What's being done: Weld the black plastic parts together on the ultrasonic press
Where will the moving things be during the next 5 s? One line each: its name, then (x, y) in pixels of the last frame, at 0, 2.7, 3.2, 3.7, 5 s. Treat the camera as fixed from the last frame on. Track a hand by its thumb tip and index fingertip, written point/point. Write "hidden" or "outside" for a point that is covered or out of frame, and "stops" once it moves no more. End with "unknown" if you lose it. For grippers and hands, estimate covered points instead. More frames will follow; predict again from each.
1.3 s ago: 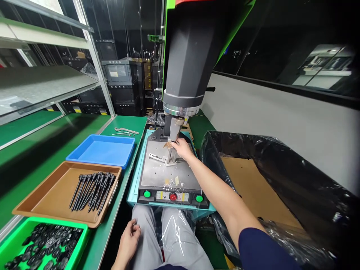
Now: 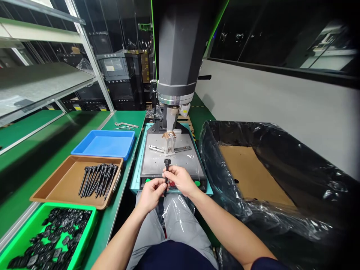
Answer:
black plastic rod: hidden hidden hidden (200, 200) (169, 204)
small black plastic cap: hidden (84, 218) (145, 201) (157, 189) (168, 195)
left hand: (167, 184)/(168, 185) (84, 213)/(85, 213) (141, 205)/(140, 203) (156, 195)/(154, 189) (167, 198)/(166, 195)

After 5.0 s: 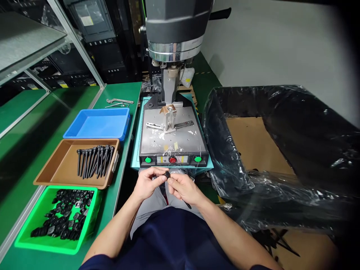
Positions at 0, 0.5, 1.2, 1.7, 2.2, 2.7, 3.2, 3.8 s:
clear plastic film sheet: (172, 161) (172, 161) (172, 161) (172, 161) (172, 161) (172, 163) (173, 157) (168, 120)
black plastic rod: (169, 181) (174, 179) (175, 120) (168, 118) stops
small black plastic cap: (167, 174) (169, 160) (178, 110) (170, 108) stops
left hand: (165, 178)/(165, 175) (166, 165)/(169, 159) (157, 167)/(160, 164) (151, 172)/(153, 171) (150, 170)/(152, 169) (151, 142)/(150, 140) (149, 138)/(147, 141) (142, 112)/(137, 110)
right hand: (167, 178)/(171, 189) (172, 162)/(166, 160) (176, 114)/(175, 109) (168, 109)/(168, 107) (169, 107)/(168, 110) (194, 134)/(197, 132) (194, 132)/(195, 133) (187, 103)/(191, 99)

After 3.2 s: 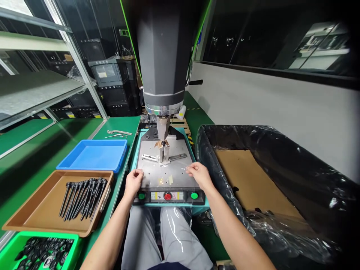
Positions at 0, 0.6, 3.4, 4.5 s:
clear plastic film sheet: (168, 194) (162, 155) (169, 157) (170, 159)
left hand: (144, 171)/(142, 174) (139, 145)/(135, 143) (137, 155)/(134, 154) (140, 194)/(134, 185)
right hand: (187, 166)/(189, 167) (179, 139)/(183, 136) (204, 151)/(206, 149) (195, 195)/(203, 188)

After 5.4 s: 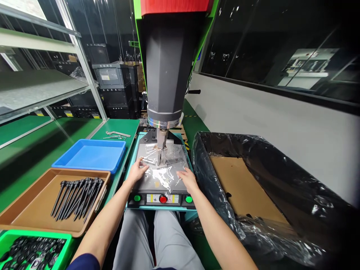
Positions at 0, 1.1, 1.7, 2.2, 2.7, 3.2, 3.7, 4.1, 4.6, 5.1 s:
clear plastic film sheet: (164, 165) (164, 215) (164, 221) (161, 224) stops
black plastic rod: (160, 156) (160, 156) (160, 156) (160, 156) (160, 155) (165, 159) (169, 179) (165, 183) (158, 192) (153, 190)
small black plastic cap: (162, 147) (162, 147) (162, 147) (162, 147) (162, 146) (168, 155) (173, 175) (170, 180) (156, 191) (151, 189)
left hand: (148, 166)/(145, 160) (141, 229)/(141, 234) (144, 230)/(142, 238) (138, 231)/(137, 228) (129, 231)/(127, 222) (134, 221)/(135, 214) unknown
right hand: (177, 172)/(180, 168) (189, 227)/(189, 224) (188, 223)/(189, 221) (172, 164)/(172, 157) (161, 148)/(160, 145) (168, 157)/(166, 152) (176, 178)/(172, 170) (172, 182)/(169, 174) (157, 196)/(153, 187) (151, 196)/(148, 185)

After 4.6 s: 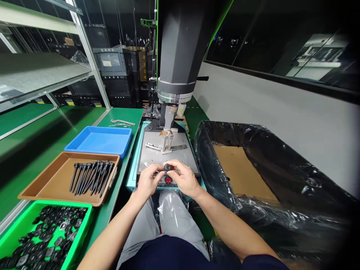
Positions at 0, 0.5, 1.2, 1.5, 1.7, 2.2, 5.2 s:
black plastic rod: (167, 170) (163, 169) (161, 170) (163, 171) (163, 173) (137, 171) hidden
small black plastic cap: (167, 167) (163, 166) (161, 167) (163, 159) (163, 159) (138, 163) hidden
left hand: (164, 172)/(165, 170) (163, 172)/(165, 171) (162, 172)/(165, 171) (165, 175)/(166, 176) (164, 176)/(165, 180) (134, 179)/(135, 179) (146, 198)/(144, 193)
right hand: (168, 172)/(165, 164) (163, 172)/(159, 164) (161, 170)/(158, 169) (160, 168)/(161, 166) (159, 167)/(159, 167) (152, 175)/(152, 172) (187, 188)/(190, 191)

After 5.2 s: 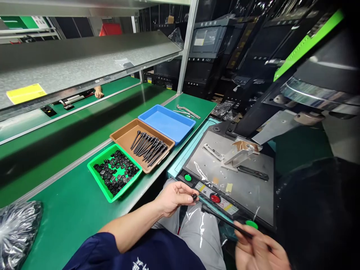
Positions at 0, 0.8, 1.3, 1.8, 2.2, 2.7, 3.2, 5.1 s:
clear plastic film sheet: (207, 210) (207, 210) (207, 210) (207, 210) (207, 210) (207, 210) (207, 210) (213, 196)
black plastic rod: (225, 221) (202, 217) (201, 217) (212, 203) (231, 188) (241, 154) stops
small black plastic cap: (195, 197) (196, 201) (194, 201) (210, 189) (228, 175) (244, 145) (253, 145) (249, 143)
left hand: (195, 200)/(190, 192) (200, 205)/(199, 197) (196, 205)/(196, 198) (212, 196)/(215, 186) (233, 180)/(230, 171) (249, 149)/(251, 144) (259, 149)/(257, 145) unknown
right hand: (257, 233)/(258, 238) (207, 224)/(202, 226) (206, 225)/(201, 232) unknown

